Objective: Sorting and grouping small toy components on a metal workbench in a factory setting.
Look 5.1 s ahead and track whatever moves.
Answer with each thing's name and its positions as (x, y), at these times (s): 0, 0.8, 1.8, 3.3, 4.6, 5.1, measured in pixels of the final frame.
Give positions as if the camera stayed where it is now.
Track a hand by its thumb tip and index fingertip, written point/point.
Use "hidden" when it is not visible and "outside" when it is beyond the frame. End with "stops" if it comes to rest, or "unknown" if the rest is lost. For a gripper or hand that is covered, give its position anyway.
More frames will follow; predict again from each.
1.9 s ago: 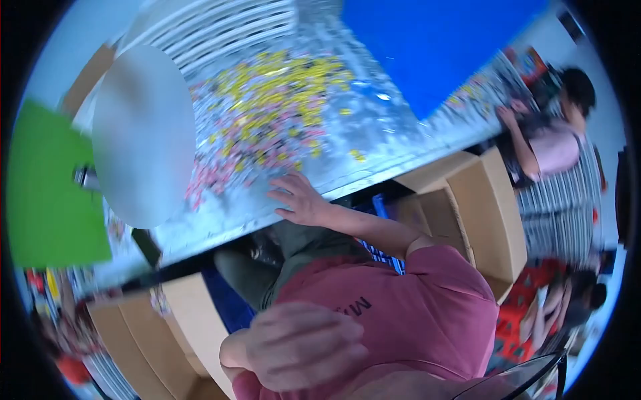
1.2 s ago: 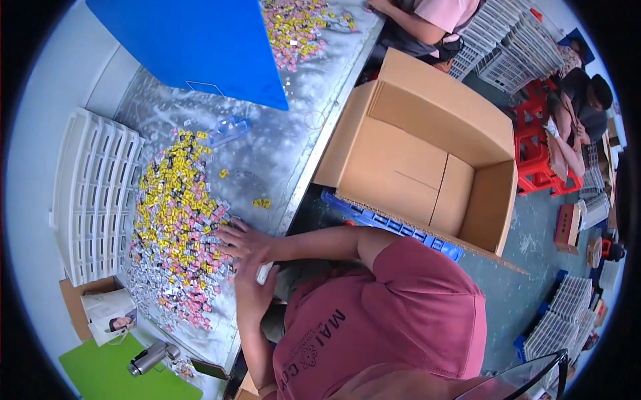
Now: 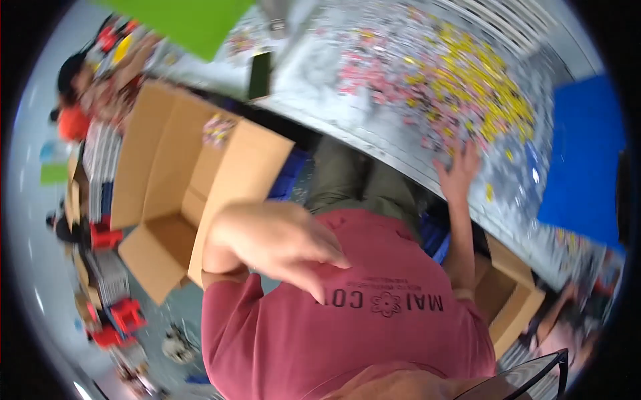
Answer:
left hand: (314, 293)/(343, 266) (400, 120)/(398, 90) (381, 114)/(385, 92) (360, 111)/(365, 95) (376, 110)/(378, 97) (381, 114)/(384, 100)
right hand: (435, 160)/(457, 138) (412, 142)/(428, 114) (412, 127)/(412, 105) (405, 108)/(412, 100) (387, 112)/(384, 102) (402, 85)/(405, 79)

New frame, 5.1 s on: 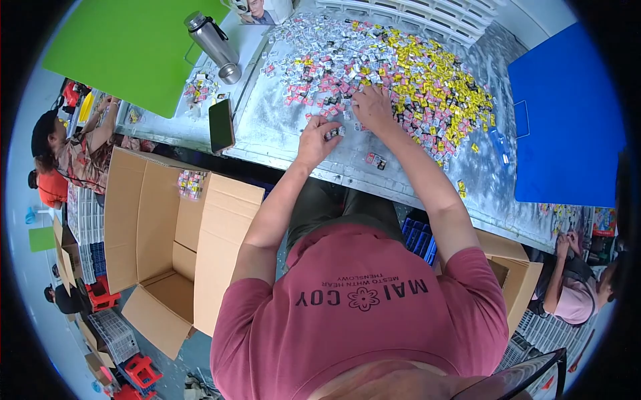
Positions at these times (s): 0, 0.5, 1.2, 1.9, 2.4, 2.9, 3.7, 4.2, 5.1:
left hand: (339, 138)/(339, 124) (339, 137)/(335, 125) (336, 137)/(333, 125) (334, 135)/(332, 124) (330, 132)/(327, 121) (327, 132)/(323, 122) (326, 135)/(326, 120) (331, 132)/(328, 117) (369, 104)/(373, 98)
right hand: (354, 104)/(356, 97) (356, 111)/(358, 104) (334, 104)/(335, 94) (349, 110)/(350, 102) (343, 114)/(344, 108) (340, 122)/(337, 115) (361, 112)/(360, 105) (394, 106)/(394, 100) (388, 111)/(385, 106)

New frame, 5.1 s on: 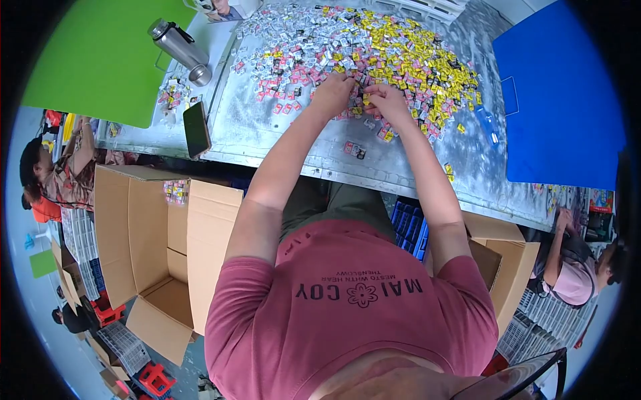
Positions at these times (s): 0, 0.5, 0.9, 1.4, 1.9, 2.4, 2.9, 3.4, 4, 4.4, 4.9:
row of yellow, pink and black toy pieces: hidden hidden hidden (307, 117) (309, 116) (309, 117) (309, 117) (306, 120) (307, 123) (340, 155) (355, 159)
left hand: (345, 91)/(350, 85) (345, 92)/(350, 81) (332, 86)/(331, 73) (290, 134)/(288, 123) (295, 131)/(290, 116) (298, 132)/(292, 118) (298, 130)/(293, 118) (298, 130)/(294, 117) (303, 131)/(298, 119) (330, 159)/(330, 145) (343, 162)/(346, 148)
right hand: (366, 97)/(363, 92) (360, 107)/(360, 100) (357, 108)/(357, 102) (330, 121)/(329, 114) (334, 112)/(330, 106) (333, 120)/(327, 111) (332, 112)/(324, 102) (324, 120)/(314, 108) (319, 126)/(315, 116) (354, 161)/(351, 148) (364, 167)/(367, 158)

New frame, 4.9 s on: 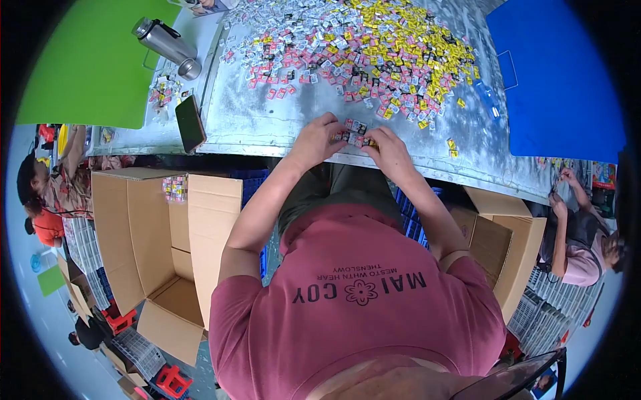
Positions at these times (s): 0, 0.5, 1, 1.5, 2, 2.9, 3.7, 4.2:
row of yellow, pink and black toy pieces: (355, 139) (355, 133) (354, 133) (352, 132) (356, 133) (355, 136) (322, 126) (259, 107)
short strip of pink and black toy pieces: (356, 126) (356, 126) (356, 126) (356, 126) (359, 123) (351, 125) (318, 119) (254, 103)
left hand: (343, 143)/(345, 129) (338, 136)/(342, 125) (338, 132)/(337, 126) (335, 130)/(337, 124) (343, 150)/(356, 136) (346, 148)/(356, 127) (310, 143)/(318, 123) (259, 121)/(254, 101)
right hand: (365, 147)/(368, 138) (367, 144)/(371, 135) (367, 144)/(371, 137) (366, 142)/(369, 137) (371, 152)/(372, 144) (373, 108)/(366, 86) (296, 91)/(285, 81) (337, 86)/(326, 77)

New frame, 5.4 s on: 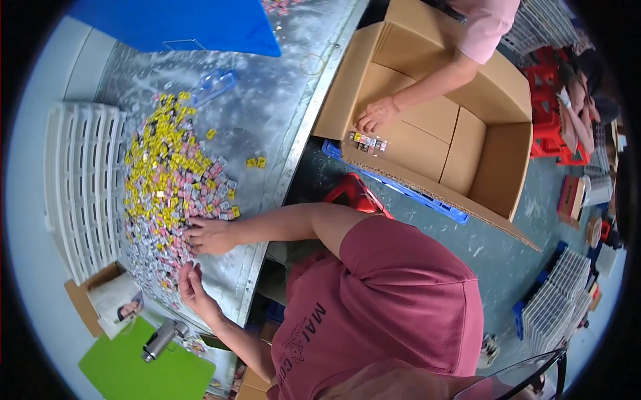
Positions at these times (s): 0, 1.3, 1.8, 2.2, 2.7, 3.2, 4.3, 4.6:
clear plastic tray: (213, 87) (217, 80) (221, 71) (226, 66) (228, 66) (231, 62) (226, 62) (203, 105)
left hand: (190, 271)/(187, 262) (236, 256)/(222, 254) (235, 252)/(222, 250) (202, 243)/(183, 250) (223, 242)/(202, 243) (217, 257)/(202, 251) (220, 251)/(213, 247) (225, 256)/(215, 251)
right hand: (206, 252)/(195, 249) (223, 92)/(220, 84) (226, 75)/(229, 66) (231, 72)/(231, 62) (228, 64)/(230, 61) (233, 63)/(238, 60) (231, 68)/(235, 64) (203, 158)/(201, 158)

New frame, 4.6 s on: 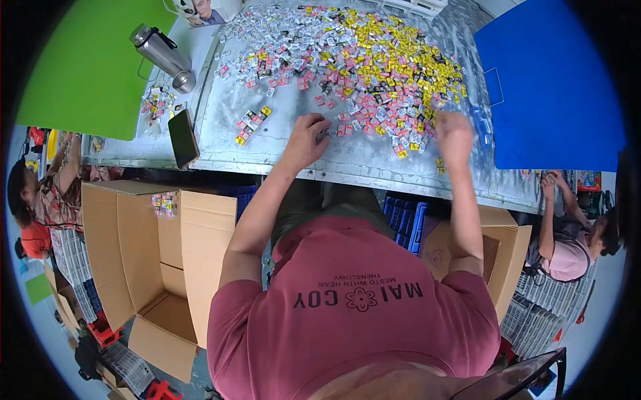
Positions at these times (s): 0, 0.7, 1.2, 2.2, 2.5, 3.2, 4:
short strip of black, white and pink toy pieces: (324, 134) (329, 132) (333, 132) (374, 157) (374, 156) (358, 154) (358, 154)
left hand: (323, 136)/(328, 125) (324, 136)/(327, 125) (323, 139)/(331, 126) (367, 161)/(370, 155) (363, 163)/(365, 158) (329, 108)/(322, 88) (331, 119)/(327, 100)
right hand: (439, 120)/(439, 118) (343, 136)/(343, 129) (351, 135)/(352, 127) (379, 164)/(381, 160) (378, 165)/(380, 161) (353, 137)/(350, 115) (337, 93)/(342, 83)

